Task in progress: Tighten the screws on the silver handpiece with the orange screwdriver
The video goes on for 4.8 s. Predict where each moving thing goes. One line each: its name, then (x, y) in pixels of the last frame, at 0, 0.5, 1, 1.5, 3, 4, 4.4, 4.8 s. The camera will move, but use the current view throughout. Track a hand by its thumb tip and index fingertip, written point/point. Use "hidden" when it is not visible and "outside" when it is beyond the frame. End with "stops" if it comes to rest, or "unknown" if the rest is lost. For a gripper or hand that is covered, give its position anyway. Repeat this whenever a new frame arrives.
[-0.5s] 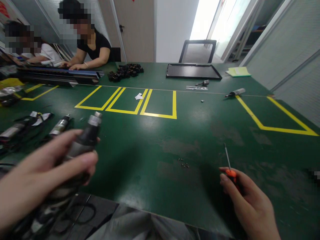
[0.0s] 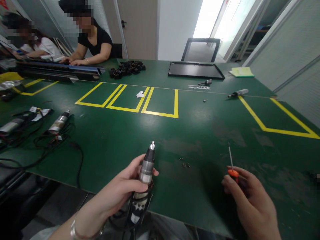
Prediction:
silver and black handpiece: (146, 177) (145, 177) (152, 175) (154, 173) (152, 172) stops
orange and black screwdriver: (234, 174) (227, 169) (192, 189) (194, 191) (192, 187) (191, 181) (189, 184) (191, 182)
left hand: (148, 187)/(151, 157) (154, 180)/(155, 165) (157, 177)/(157, 157) (158, 176)/(159, 155) (158, 174)/(156, 155) (159, 173)/(154, 152) stops
right hand: (224, 175)/(227, 169) (222, 177)/(222, 165) (197, 193)/(188, 186) (199, 195)/(189, 188) (201, 192)/(192, 183) (196, 185)/(193, 180) (195, 183)/(190, 188) (195, 186)/(194, 183)

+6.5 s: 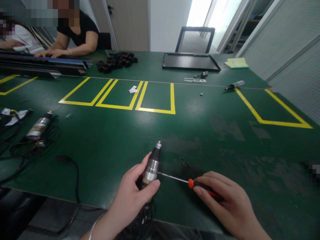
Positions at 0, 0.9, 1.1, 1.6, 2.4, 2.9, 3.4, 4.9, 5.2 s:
silver and black handpiece: (150, 175) (151, 175) (150, 176) (151, 176) (149, 176) (142, 173) (145, 173) stops
orange and black screwdriver: (191, 183) (193, 185) (193, 184) (194, 184) (191, 182) (184, 177) (185, 178) (184, 180) (185, 182)
left hand: (158, 178)/(153, 154) (158, 178)/(152, 154) (157, 179)/(152, 154) (157, 179)/(152, 154) (156, 179)/(149, 154) (150, 175)/(144, 152) stops
right hand: (196, 186)/(192, 186) (198, 188)/(195, 182) (199, 184)/(197, 187) (197, 185)/(197, 183) (200, 182)/(197, 176) (191, 183)/(188, 176) (196, 177)/(188, 176) (191, 186)/(188, 180) (193, 184)/(186, 182)

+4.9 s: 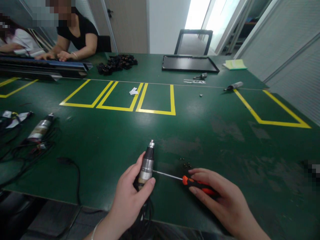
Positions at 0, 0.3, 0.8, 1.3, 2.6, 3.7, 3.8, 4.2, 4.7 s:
right hand: (192, 186)/(189, 180) (194, 184)/(188, 182) (197, 183)/(191, 178) (193, 184)/(187, 178) (197, 184)/(189, 176) (198, 184)/(189, 178) (198, 185)/(190, 177) (197, 184)/(189, 178) (192, 189)/(186, 179)

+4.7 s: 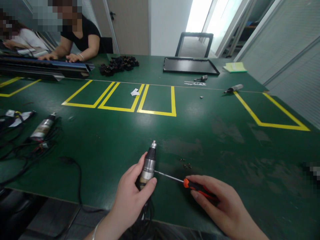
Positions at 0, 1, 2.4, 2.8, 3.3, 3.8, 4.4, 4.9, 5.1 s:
right hand: (192, 190)/(186, 180) (195, 186)/(189, 178) (195, 184)/(188, 173) (195, 184)/(189, 179) (196, 185)/(189, 184) (193, 185)/(191, 174) (191, 187)/(184, 178) (190, 189)/(185, 179) (196, 184)/(187, 177)

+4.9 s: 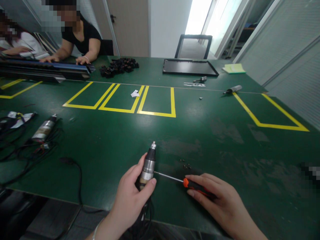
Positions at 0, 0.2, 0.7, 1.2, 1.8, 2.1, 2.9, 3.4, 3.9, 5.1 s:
right hand: (189, 189)/(184, 179) (195, 185)/(187, 178) (195, 185)/(189, 178) (194, 184)/(188, 178) (198, 186)/(188, 178) (195, 187)/(186, 178) (196, 185)/(191, 179) (192, 191)/(188, 180) (194, 187)/(189, 181) (194, 188)/(187, 177)

